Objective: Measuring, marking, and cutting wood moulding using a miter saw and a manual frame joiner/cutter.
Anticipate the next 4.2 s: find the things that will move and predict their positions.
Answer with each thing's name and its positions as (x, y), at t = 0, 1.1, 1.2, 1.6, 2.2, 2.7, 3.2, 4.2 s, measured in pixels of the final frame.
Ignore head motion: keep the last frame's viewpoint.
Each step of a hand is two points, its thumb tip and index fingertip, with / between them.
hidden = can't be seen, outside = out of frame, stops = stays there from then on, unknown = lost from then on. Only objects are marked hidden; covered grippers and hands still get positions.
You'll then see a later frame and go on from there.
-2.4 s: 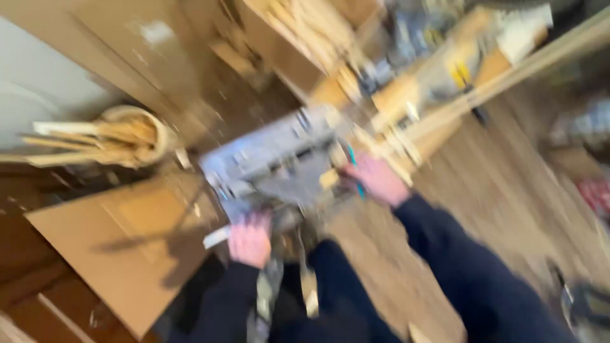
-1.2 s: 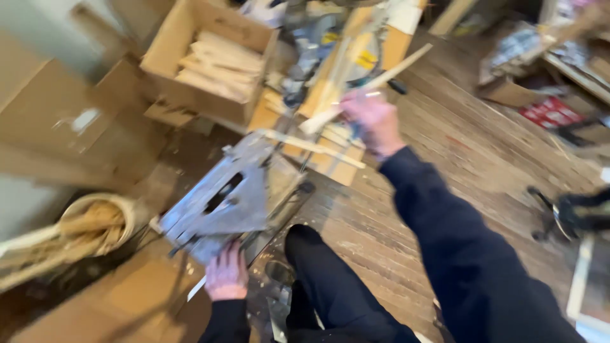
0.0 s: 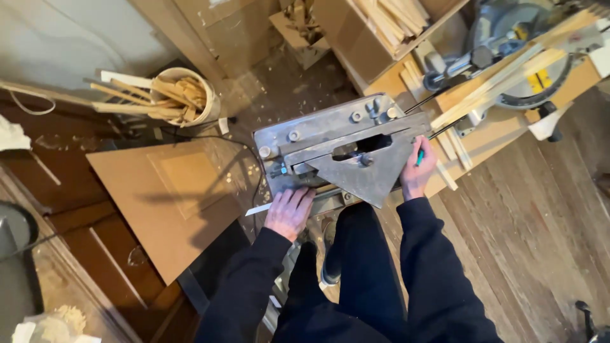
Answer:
right hand: (424, 142)/(415, 139) (418, 143)/(408, 144) (416, 142)/(409, 148) (415, 145)/(411, 150) (421, 145)/(421, 142) (409, 145)/(415, 151) (418, 148)/(412, 146) (407, 145)/(416, 151)

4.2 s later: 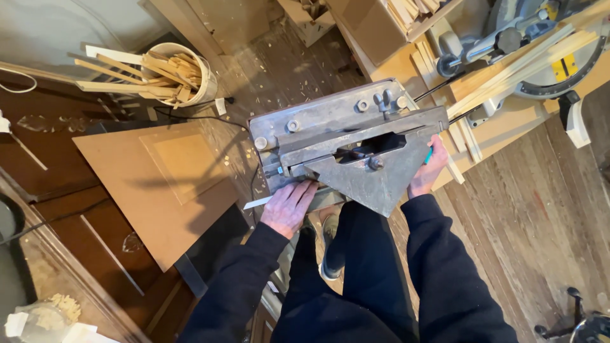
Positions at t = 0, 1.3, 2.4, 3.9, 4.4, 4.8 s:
teal pencil: (428, 156) (428, 150) (425, 114) (572, 337) (519, 187) (509, 192)
short wood moulding piece: (266, 201) (263, 204) (290, 275) (461, 253) (471, 144) (460, 171)
short wood moulding piece: (451, 166) (451, 151) (409, 101) (483, 289) (491, 148) (478, 174)
left hand: (302, 205)/(314, 182) (312, 200)/(309, 192) (280, 287)/(279, 277) (485, 277)/(472, 210) (492, 224)/(495, 146) (493, 239)/(500, 170)
right hand: (416, 143)/(425, 150) (425, 139)/(420, 149) (407, 125)/(421, 121) (491, 326)/(500, 328) (439, 205)/(452, 170) (429, 207)/(448, 170)

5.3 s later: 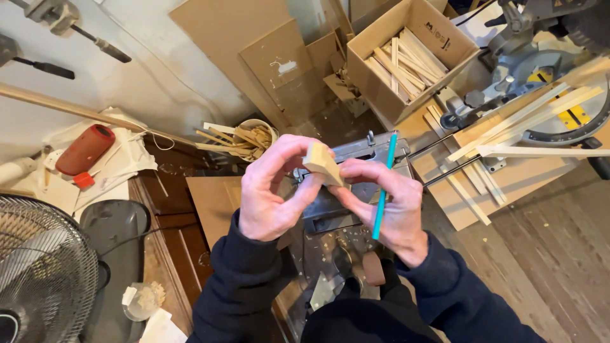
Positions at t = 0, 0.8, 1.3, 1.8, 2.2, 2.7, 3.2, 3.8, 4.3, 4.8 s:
teal pencil: (384, 186) (419, 279) (444, 196) (443, 182) (443, 171) hidden hidden (430, 197) stops
short wood moulding piece: (319, 160) (286, 280) (289, 227) (276, 217) (280, 216) (289, 228) (290, 225) (293, 221) stops
short wood moulding piece: (329, 171) (365, 280) (457, 211) (437, 164) (435, 159) hidden hidden (450, 203) (448, 204) (455, 206)
left hand: (321, 175)/(321, 147) (292, 281)/(290, 261) (309, 234)/(314, 217) (308, 236)/(311, 218) (319, 220)/(314, 213) (330, 230)/(325, 227) (331, 228)/(328, 224) (334, 223)/(333, 213) (332, 223)/(332, 216) (332, 229)/(332, 225)
right hand: (336, 189)/(345, 170) (375, 275)/(384, 255) (433, 188)/(438, 186) (431, 174)/(425, 175) (426, 175)/(427, 171) (423, 179)/(425, 174) (435, 193)/(437, 186) (424, 189)/(427, 180) (422, 188)/(427, 176) (438, 186)/(430, 178)

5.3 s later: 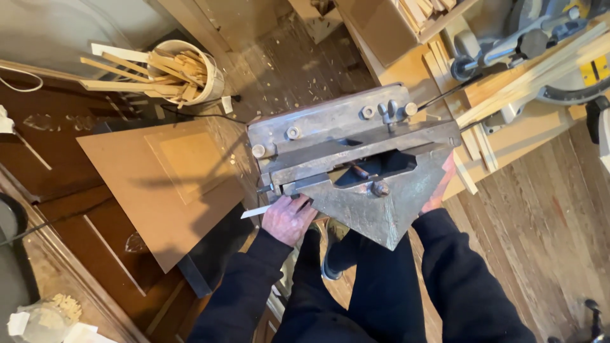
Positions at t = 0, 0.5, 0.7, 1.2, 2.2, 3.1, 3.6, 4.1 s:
teal pencil: (434, 166) (434, 164) (431, 165) (436, 152) (573, 212) outside (531, 339) (606, 278)
short wood moulding piece: (263, 210) (263, 210) (262, 209) (257, 215) outside (526, 318) (497, 324) (434, 167)
short wood moulding piece: (463, 174) (461, 177) (458, 177) (428, 128) (532, 171) (517, 287) (487, 322) (570, 260)
left hand: (313, 210)/(313, 204) (314, 209)/(316, 201) (314, 207)/(318, 194) (305, 207)/(306, 195) outside (481, 283)/(512, 212) (489, 321)/(491, 294) (435, 161)/(421, 158)
right hand: (441, 149)/(435, 136) (427, 149)/(433, 136) (425, 154)/(431, 140) (432, 140)/(428, 142) (509, 200)/(536, 161) (499, 339)/(564, 321) (487, 327)/(492, 302) (569, 276)/(577, 260)

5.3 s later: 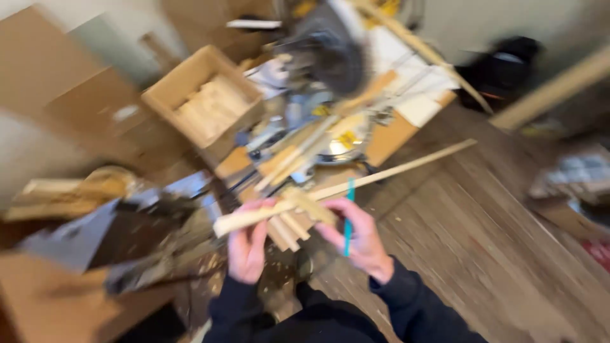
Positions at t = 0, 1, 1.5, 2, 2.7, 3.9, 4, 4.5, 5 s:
teal pencil: (349, 217) outside outside outside outside (275, 342) (279, 340) outside outside
short wood moulding piece: (310, 206) outside outside outside outside outside outside outside outside
long thin wood moulding strip: (348, 186) (232, 308) (226, 296) (203, 317) outside outside outside (182, 332) (193, 338)
left hand: (263, 217)/(262, 205) outside outside outside outside outside outside outside unknown
right hand: (317, 227)/(320, 206) outside outside outside outside outside outside outside outside

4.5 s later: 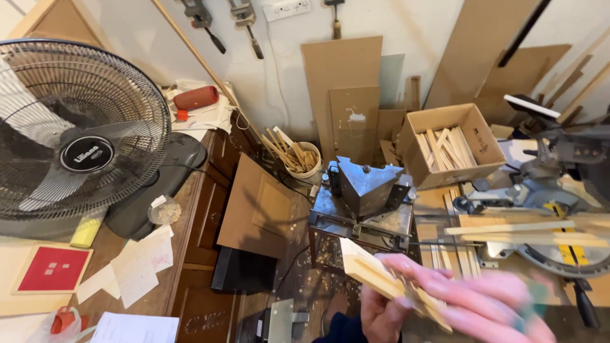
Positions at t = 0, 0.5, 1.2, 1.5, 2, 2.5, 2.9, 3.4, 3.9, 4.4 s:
teal pencil: (529, 307) (421, 279) (470, 306) (466, 323) (469, 295) (480, 301) (478, 341) (468, 337) (469, 340) (438, 304)
short wood moulding piece: (391, 289) (378, 282) (354, 270) (356, 272) (358, 266) (334, 262) (335, 258) (333, 259) (332, 260) (363, 266)
long thin wood moulding strip: (386, 272) (419, 280) (475, 293) (486, 301) (492, 303) (466, 300) (467, 300) (465, 301) (465, 301) (472, 312)
right hand: (433, 320)/(442, 303) (360, 282)/(369, 252) (417, 314)/(429, 285) (416, 307)/(437, 287) (428, 311)/(423, 286) (442, 316)/(440, 282) (467, 329)/(445, 303) (453, 327)/(442, 304) (453, 332)/(442, 308) (416, 301)/(430, 283)

